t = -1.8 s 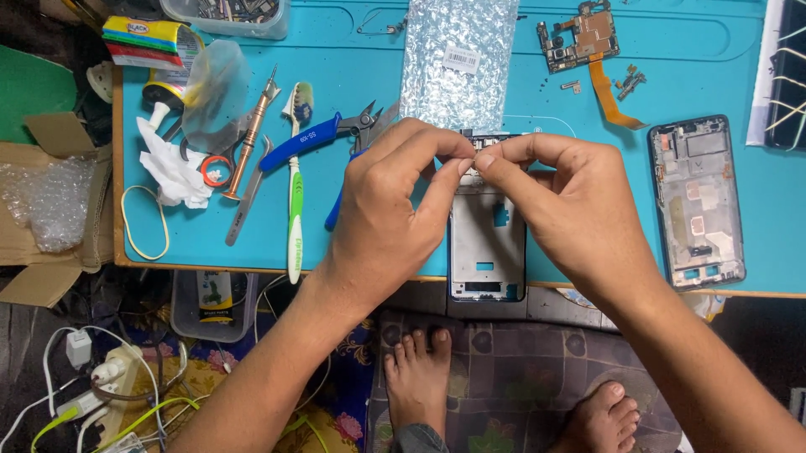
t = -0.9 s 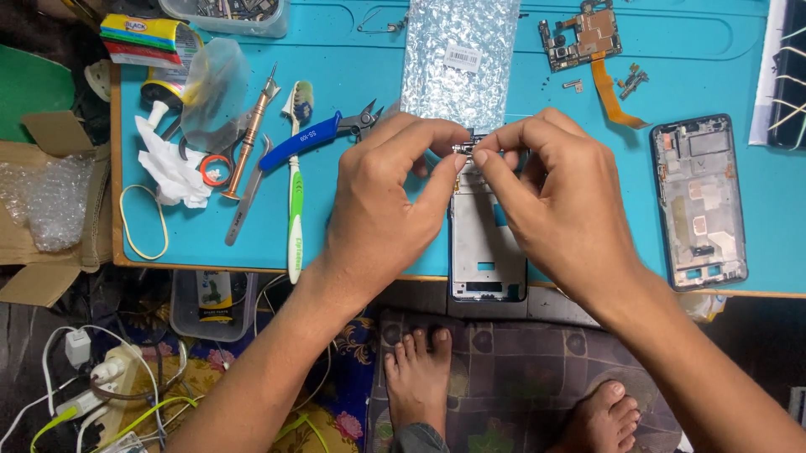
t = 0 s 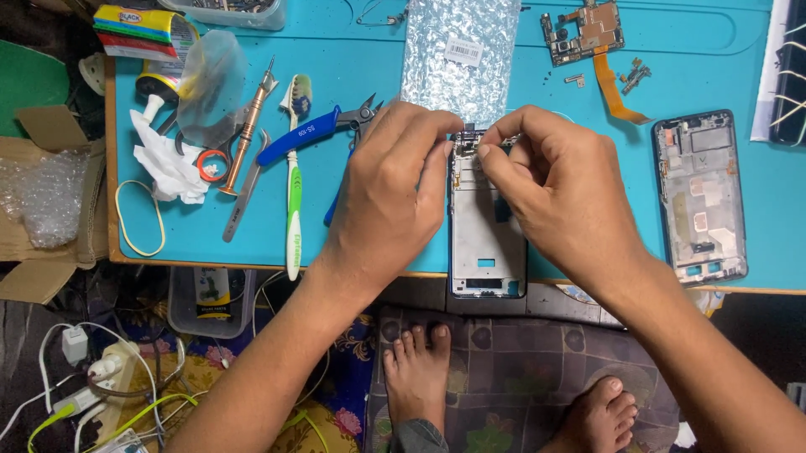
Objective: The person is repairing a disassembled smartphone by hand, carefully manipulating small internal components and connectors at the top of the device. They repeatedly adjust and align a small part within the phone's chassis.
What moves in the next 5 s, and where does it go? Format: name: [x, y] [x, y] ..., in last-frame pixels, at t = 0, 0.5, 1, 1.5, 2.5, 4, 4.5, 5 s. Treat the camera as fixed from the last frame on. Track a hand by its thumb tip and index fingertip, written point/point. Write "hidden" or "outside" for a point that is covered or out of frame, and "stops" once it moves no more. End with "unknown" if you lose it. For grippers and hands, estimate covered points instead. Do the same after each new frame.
left hand: [443, 141]/[457, 129] [460, 153]/[460, 143] [457, 153]/[462, 141] [458, 153]/[462, 139] [457, 154]/[465, 144] [459, 147]/[462, 148] stops
right hand: [489, 149]/[485, 166] [480, 145]/[481, 166] [478, 144]/[480, 163] [476, 143]/[479, 163] [486, 149]/[490, 157] [486, 150]/[488, 160] [500, 149]/[501, 162] [482, 148]/[478, 153]

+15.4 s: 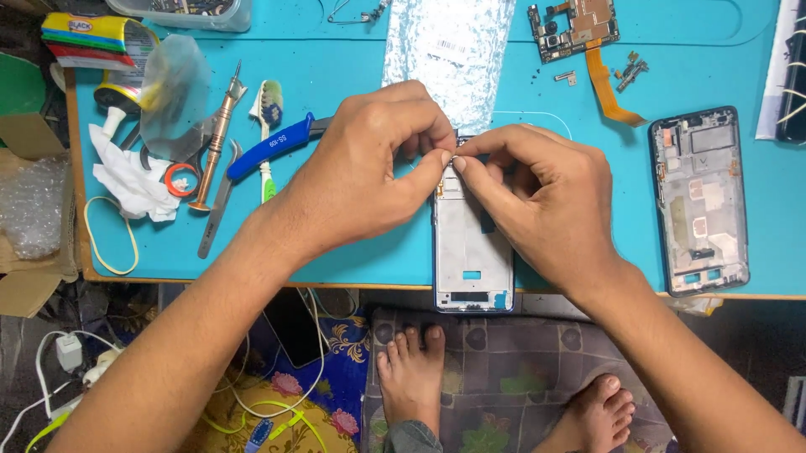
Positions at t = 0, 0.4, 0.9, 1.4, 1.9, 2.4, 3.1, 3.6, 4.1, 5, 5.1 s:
right hand: [460, 160]/[462, 159] [463, 160]/[461, 158] [460, 157]/[461, 159] [458, 159]/[460, 158] [459, 158]/[462, 159] [464, 159]/[465, 162] [472, 156]/[465, 148] [465, 153]/[460, 155] [464, 153]/[460, 155] [477, 156]/[465, 154] [476, 157]/[466, 154]

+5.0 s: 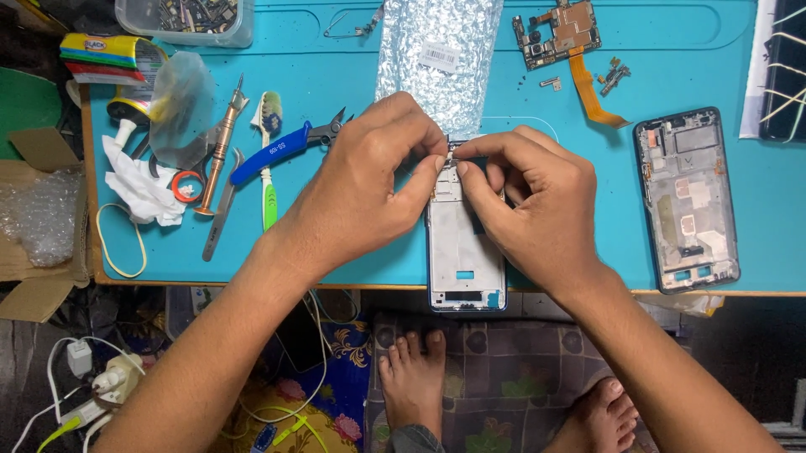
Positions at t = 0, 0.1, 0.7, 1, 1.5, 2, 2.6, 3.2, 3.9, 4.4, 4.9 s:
small flex cable component: [450, 159] [450, 159] [446, 161] [448, 163] hidden hidden [469, 162] [462, 179] [463, 180] [463, 174] [445, 164]
left hand: [440, 154]/[436, 163] [439, 155]/[435, 163] [434, 154]/[439, 161] [412, 154]/[426, 145] [452, 172]/[448, 174] [449, 152]/[443, 167] [460, 165]/[463, 177] [451, 175]/[464, 184] [452, 182]/[463, 185] [446, 176]/[459, 182] [423, 165]/[437, 167]
right hand: [466, 159]/[454, 158] [464, 160]/[455, 157] [464, 159]/[453, 159] [475, 157]/[466, 148] [489, 141]/[479, 138] [494, 142]/[483, 137] [475, 173]/[478, 155] [473, 180]/[474, 173] [472, 177]/[476, 176] [476, 176]/[483, 173] [480, 168]/[483, 169]

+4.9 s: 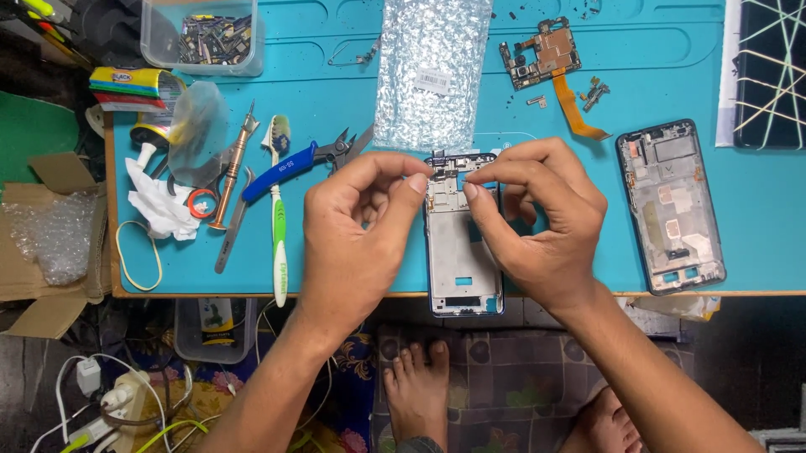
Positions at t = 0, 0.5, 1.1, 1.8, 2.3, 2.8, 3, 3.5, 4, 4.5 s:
small flex cable component: [438, 176] [458, 184] [483, 171] [470, 188] [455, 192] [434, 174] [432, 173] [445, 175] [441, 174] [432, 176]
left hand: [418, 178]/[431, 180] [442, 193]/[457, 187] [438, 207]/[480, 173] [459, 180]/[468, 166] [444, 188]/[455, 184] [428, 176]/[437, 166] [412, 174]/[420, 163] [435, 174]/[435, 168] [427, 181]/[432, 166] [417, 181]/[428, 167]
right hand: [471, 179]/[474, 181] [469, 180]/[471, 181] [492, 169]/[487, 168] [481, 182]/[480, 192] [466, 190]/[464, 194] [471, 178]/[473, 189] [472, 178]/[468, 183] [464, 189]/[462, 199] [457, 180]/[455, 184] [445, 175]/[446, 186]

